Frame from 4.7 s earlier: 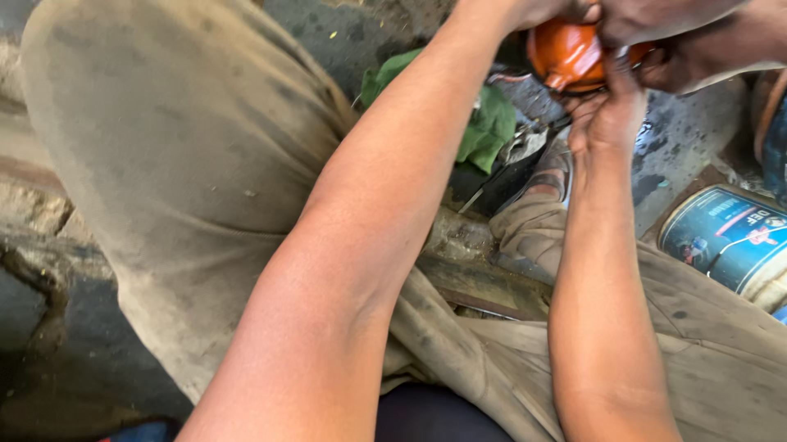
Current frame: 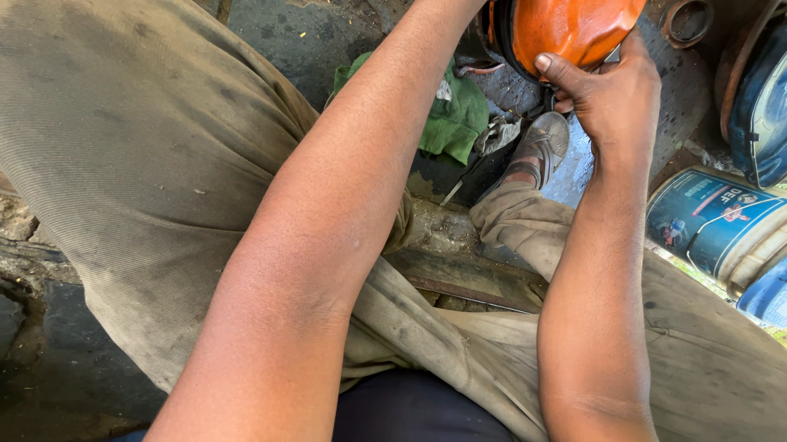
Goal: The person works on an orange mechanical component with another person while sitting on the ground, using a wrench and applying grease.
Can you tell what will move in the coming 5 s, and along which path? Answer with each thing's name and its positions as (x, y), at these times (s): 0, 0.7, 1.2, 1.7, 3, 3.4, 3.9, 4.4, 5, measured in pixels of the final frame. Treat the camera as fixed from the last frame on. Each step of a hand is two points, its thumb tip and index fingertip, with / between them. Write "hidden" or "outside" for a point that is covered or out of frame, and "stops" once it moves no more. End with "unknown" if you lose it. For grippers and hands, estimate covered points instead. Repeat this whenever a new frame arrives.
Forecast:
orange domed brake chamber: (572, 25) (562, 29) (564, 28) (568, 20) (592, 33) (586, 35) (584, 34) (583, 33) (572, 30)
right hand: (542, 59)/(590, 37) (536, 74)/(587, 47) (539, 68)/(591, 26) (594, 47)/(578, 43) (644, 103)/(611, 62) (605, 100)/(584, 74) (602, 95)/(588, 70) (605, 91)/(588, 68) (586, 93)/(581, 71)

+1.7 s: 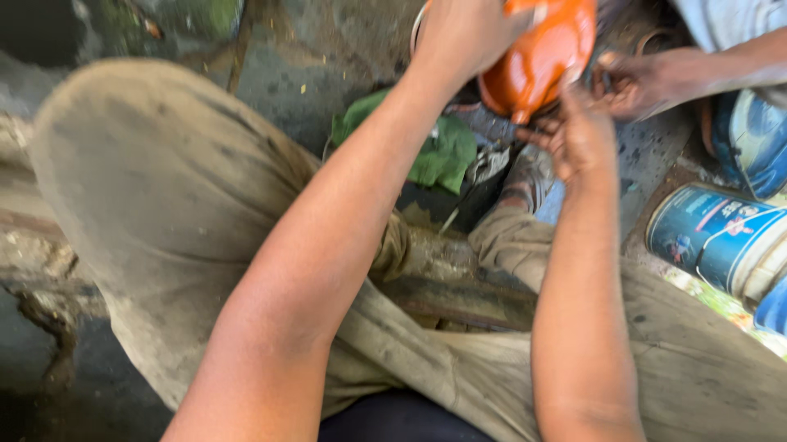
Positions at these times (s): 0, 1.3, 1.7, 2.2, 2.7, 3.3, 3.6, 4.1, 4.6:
orange domed brake chamber: (541, 52) (562, 63) (556, 65) (554, 64) (553, 63) (545, 60) (544, 57) (553, 62) (544, 64)
left hand: (535, 36)/outside outside/(497, 25) (547, 56)/(515, 12) (552, 60)/(517, 20) (551, 58)/(511, 17) (545, 51)/(518, 12) (544, 56)/(513, 17) (532, 59)/(518, 16) (532, 52)/(513, 14)
right hand: (567, 74)/(557, 68) (618, 123)/(586, 85) (582, 122)/(564, 97) (579, 117)/(568, 93) (582, 113)/(568, 91) (568, 114)/(563, 93) (570, 114)/(558, 91) (577, 113)/(568, 91) (565, 119)/(556, 99)

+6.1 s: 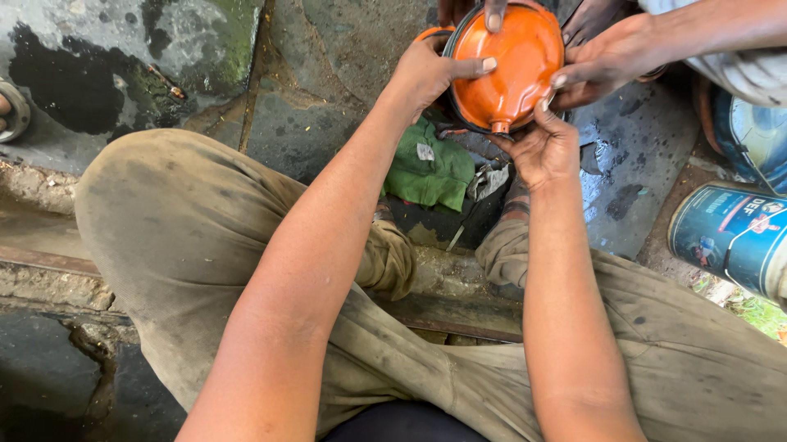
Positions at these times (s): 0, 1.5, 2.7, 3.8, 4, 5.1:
orange domed brake chamber: (505, 66) (506, 60) (491, 72) (488, 69) (475, 65) (482, 80)
orange clamp ring: (433, 34) (433, 34) (433, 34) (433, 34) (433, 34) (451, 38)
left hand: (490, 67)/(467, 44) (489, 56)/(461, 67) (475, 71)/(449, 76) (443, 40)/(453, 4) (433, 39)/outside (429, 28)/(438, 26)
right hand: (543, 102)/(523, 90) (548, 98)/(532, 88) (537, 110)/(523, 99) (544, 121)/(543, 89) (526, 118)/(513, 111) (524, 118)/(528, 116)

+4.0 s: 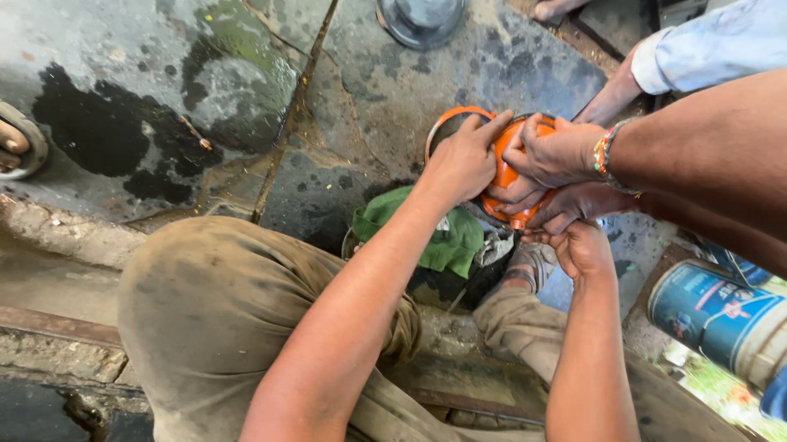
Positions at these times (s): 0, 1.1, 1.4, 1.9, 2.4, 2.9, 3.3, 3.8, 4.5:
orange clamp ring: (455, 115) (480, 119) (465, 110) (465, 103) (472, 123) (488, 105) (486, 107) (487, 106) (478, 102)
left hand: (487, 147)/(508, 111) (478, 129)/(485, 126) (425, 128)/(422, 127) (427, 133)/(428, 122) (450, 140)/(448, 135) (465, 134)/(454, 131) (468, 149)/(456, 145) (464, 149)/(457, 146) (460, 154)/(455, 148)
right hand: (554, 220)/(541, 209) (546, 212)/(549, 210) (490, 196)/(486, 194) (516, 182)/(513, 177) (487, 199)/(479, 196) (541, 202)/(545, 190) (545, 217)/(544, 216) (550, 209)/(557, 195) (547, 201)/(550, 191)

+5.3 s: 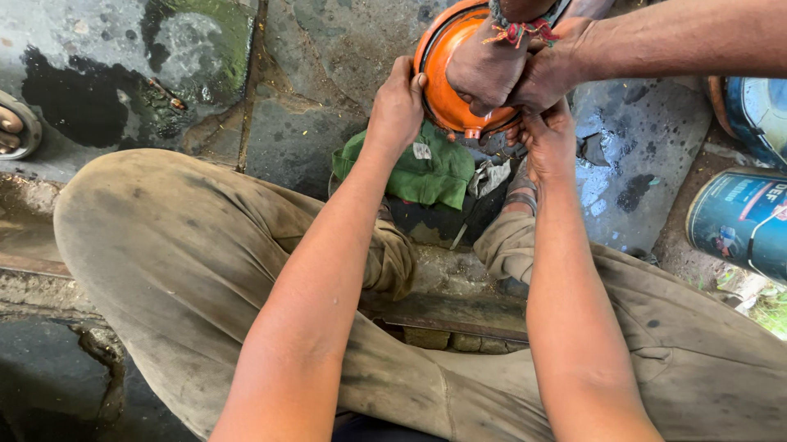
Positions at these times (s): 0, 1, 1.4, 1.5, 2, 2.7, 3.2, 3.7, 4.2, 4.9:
orange domed brake chamber: (467, 74) (474, 78) (472, 80) (480, 76) (461, 72) (448, 57) (464, 63) (456, 54) (460, 55) (449, 49)
orange clamp ring: (439, 25) (451, 26) (453, 28) (476, 18) (456, 20) (443, 16) (458, 24) (451, 16) (454, 17) (441, 14)
left hand: (420, 74)/(415, 68) (429, 91)/(425, 75) (431, 91)/(431, 76) (432, 94)/(438, 21) (443, 30)/(448, 13) (427, 20)/(431, 8) stops
right hand: (526, 103)/(530, 91) (521, 121)/(513, 114) (523, 125)/(519, 114) (526, 116)/(526, 115) (535, 46)/(522, 51) (469, 117)/(481, 107) (519, 39)/(490, 56) (478, 121)/(491, 114) (500, 124)/(511, 121) (464, 100)/(477, 98)

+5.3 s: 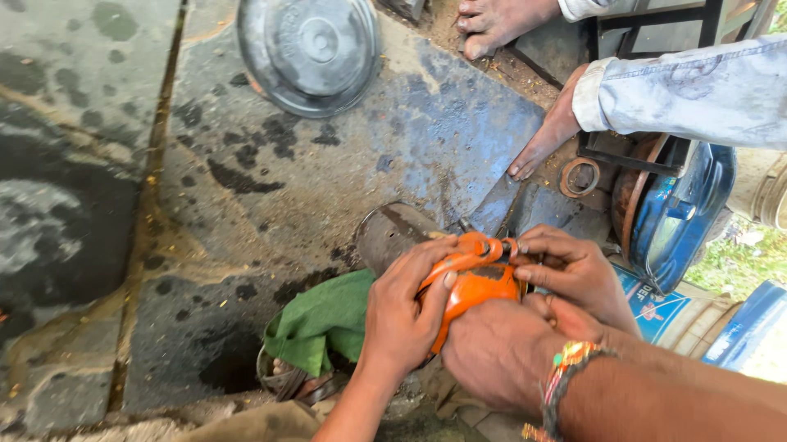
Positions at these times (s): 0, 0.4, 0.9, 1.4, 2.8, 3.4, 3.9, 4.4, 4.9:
orange domed brake chamber: (473, 301) (472, 289) (473, 287) (475, 283) (471, 291) (480, 294) (476, 278) (470, 267) (474, 262)
orange clamp ring: (462, 258) (467, 254) (466, 253) (467, 250) (463, 256) (475, 246) (479, 228) (479, 215) (476, 206)
left hand: (447, 275)/(449, 251) (451, 266)/(450, 243) (452, 264)/(450, 241) (449, 266)/(450, 243) (452, 266)/(451, 243) (450, 266)/(455, 235) (462, 239)/(458, 214) (461, 241)/(461, 221) (460, 236)/(459, 211)
right hand: (523, 272)/(513, 255) (521, 268)/(515, 258) (521, 272)/(512, 255) (519, 270)/(514, 251) (516, 273)/(509, 256) (463, 330)/(474, 301) (409, 339)/(465, 310) (419, 322)/(445, 318) (416, 310)/(433, 301)

